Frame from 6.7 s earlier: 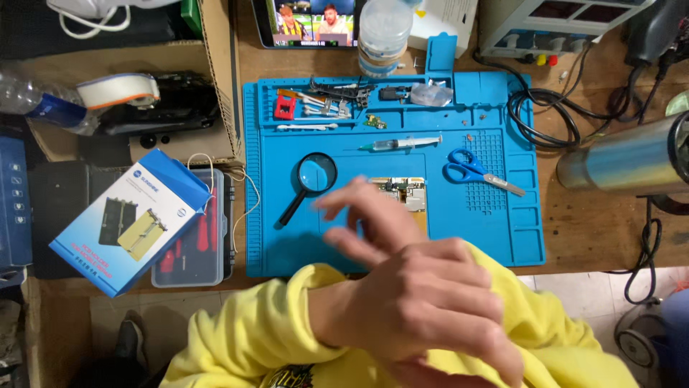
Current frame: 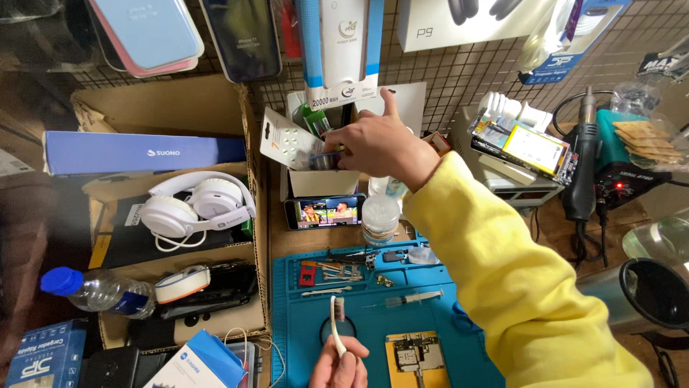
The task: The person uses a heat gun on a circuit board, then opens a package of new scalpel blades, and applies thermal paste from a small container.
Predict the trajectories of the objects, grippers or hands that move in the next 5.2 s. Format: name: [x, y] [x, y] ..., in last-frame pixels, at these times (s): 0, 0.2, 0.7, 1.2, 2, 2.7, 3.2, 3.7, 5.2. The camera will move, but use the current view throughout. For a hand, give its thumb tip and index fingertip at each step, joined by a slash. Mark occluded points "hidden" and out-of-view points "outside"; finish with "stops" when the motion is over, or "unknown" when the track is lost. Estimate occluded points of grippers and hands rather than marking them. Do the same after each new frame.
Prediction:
white and pink toothbrush: hidden [336, 340] [345, 302] [347, 308] [317, 341] [331, 337] [300, 332] [283, 355] [319, 351]
blue spool of solder wire: [323, 158] [324, 160] [323, 149] [324, 143] [401, 279] [380, 298] [370, 320] [342, 357] [345, 355]
pink desoldering wick reel: hidden hidden hidden [344, 157] [420, 294] [383, 316] [366, 334] hidden [377, 326]
black magnifying glass: [328, 332] [328, 332] [328, 332] [328, 332] [328, 332] [339, 341] [299, 335] stops
right hand: [343, 163]/[332, 157] [341, 170]/[333, 162] [348, 152]/[343, 149] [346, 141]/[334, 139] [418, 298]/[421, 282] [388, 322]/[390, 304] [380, 343]/[381, 324] [350, 387]/[345, 359] [336, 145]/[341, 133]

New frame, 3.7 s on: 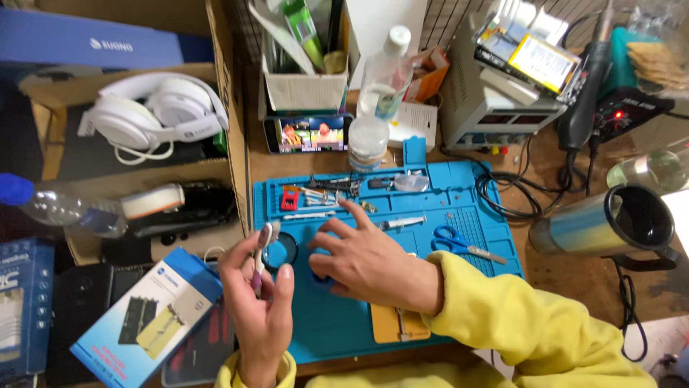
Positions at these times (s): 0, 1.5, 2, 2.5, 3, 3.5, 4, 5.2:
white and pink toothbrush: [259, 266] [300, 273] [303, 271] [303, 262] [270, 285] [261, 279] [230, 285] [305, 269]
small round gold tin with blue label: hidden hidden hidden hidden [322, 60] [427, 207] [310, 240] [330, 240]
yellow-green flux syringe tube: hidden hidden hidden hidden [298, 60] [371, 231] [293, 278] [310, 274]
left hand: [284, 271]/[260, 245] [312, 269]/[309, 286] [313, 269]/[317, 277] [299, 256]/[300, 261] [289, 289]/[288, 273] [276, 278]/[274, 255] [212, 340]/[222, 259] [305, 286]/[302, 280]
right hand: [327, 298]/[324, 273] [319, 52]/[325, 36] [322, 35]/[324, 46] [318, 62]/[316, 52] [307, 53]/[312, 45] [384, 217]/[393, 207] [294, 254]/[301, 253] [370, 337]/[387, 327]

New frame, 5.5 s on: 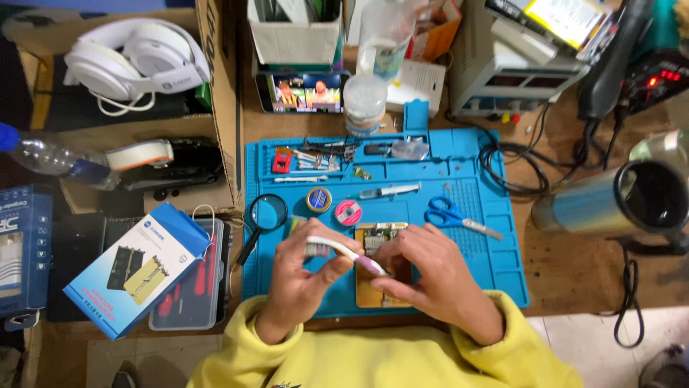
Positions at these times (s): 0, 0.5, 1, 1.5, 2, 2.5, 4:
white and pink toothbrush: [353, 257] [410, 212] [409, 198] [416, 228] [411, 230] [418, 215] [505, 174]
blue spool of solder wire: [314, 239] [314, 239] [314, 239] [314, 239] [314, 239] [314, 239] [298, 234]
green knife set blister pack with white back: outside outside outside outside outside outside [423, 209]
left hand: [349, 263]/[353, 255] [327, 202]/[319, 151] [302, 26]/outside [299, 25]/outside outside outside [330, 267]/[326, 248]
right hand: [371, 291]/[381, 269] [443, 230]/[429, 242] [435, 225]/[428, 228] [450, 240]/[438, 256] [457, 251]/[434, 260] [458, 247]/[441, 251] [470, 209]/[463, 213]

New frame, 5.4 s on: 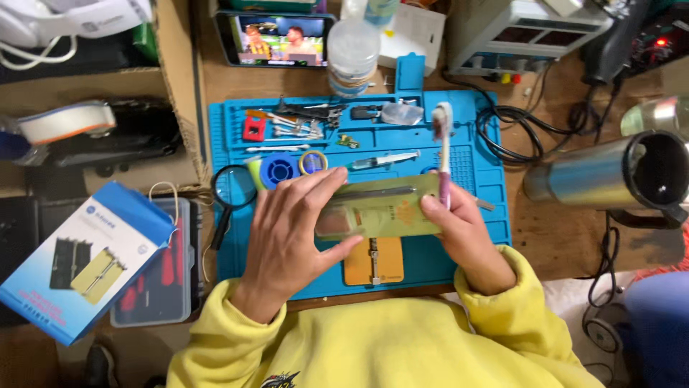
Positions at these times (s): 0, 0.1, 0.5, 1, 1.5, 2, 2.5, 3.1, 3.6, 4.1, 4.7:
white and pink toothbrush: [445, 172] [443, 173] [449, 166] [434, 176] [448, 167] [445, 168] [445, 168] [452, 168] [448, 173] [453, 165] [465, 177]
green knife set blister pack with white back: [377, 208] [377, 210] [352, 193] [368, 214] [372, 204] [367, 205] [369, 198] [366, 204] [369, 198] [375, 199] [381, 205]
left hand: [363, 243]/[339, 180] [361, 253]/[342, 182] [335, 236]/[311, 174] [350, 255]/[338, 183] [330, 249]/[292, 170] [327, 248]/[295, 165] [325, 246]/[297, 168] [322, 246]/[293, 170] [320, 234]/[287, 165] [327, 239]/[302, 174] [328, 245]/[312, 174]
right hand: [427, 202]/[435, 218] [428, 201]/[419, 210] [454, 183]/[440, 194] [419, 201]/[428, 206] [435, 194]/[424, 186] [437, 192]/[424, 185] [445, 187]/[426, 185] [426, 198]/[436, 201] [427, 200]/[421, 197] [426, 198]/[426, 192] [417, 202]/[421, 197]

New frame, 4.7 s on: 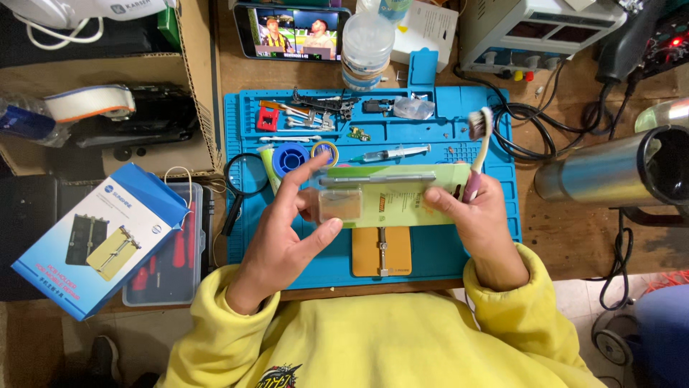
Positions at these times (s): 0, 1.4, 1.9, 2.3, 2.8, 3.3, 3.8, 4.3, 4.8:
white and pink toothbrush: [476, 170] [467, 186] [469, 179] [444, 206] [433, 219] [454, 204] [483, 183] [479, 188] [471, 171]
green knife set blister pack with white back: [392, 194] [369, 199] [376, 186] [367, 194] [369, 223] [361, 194] [369, 202] [369, 185] [378, 196]
left hand: [339, 229]/[326, 160] [322, 216]/[298, 148] [336, 225]/[312, 153] [326, 217]/[313, 158] [312, 215]/[330, 191] [309, 202]/[316, 194] [288, 201]/[310, 175] [313, 211]/[314, 164] [322, 211]/[325, 171]
right hand: [427, 195]/[432, 190] [439, 205]/[420, 214] [438, 204]/[436, 211] [426, 226]/[397, 218] [417, 240]/[403, 244] [422, 240]/[410, 217] [430, 213]/[436, 201] [436, 206]/[437, 192] [432, 199]/[449, 155]

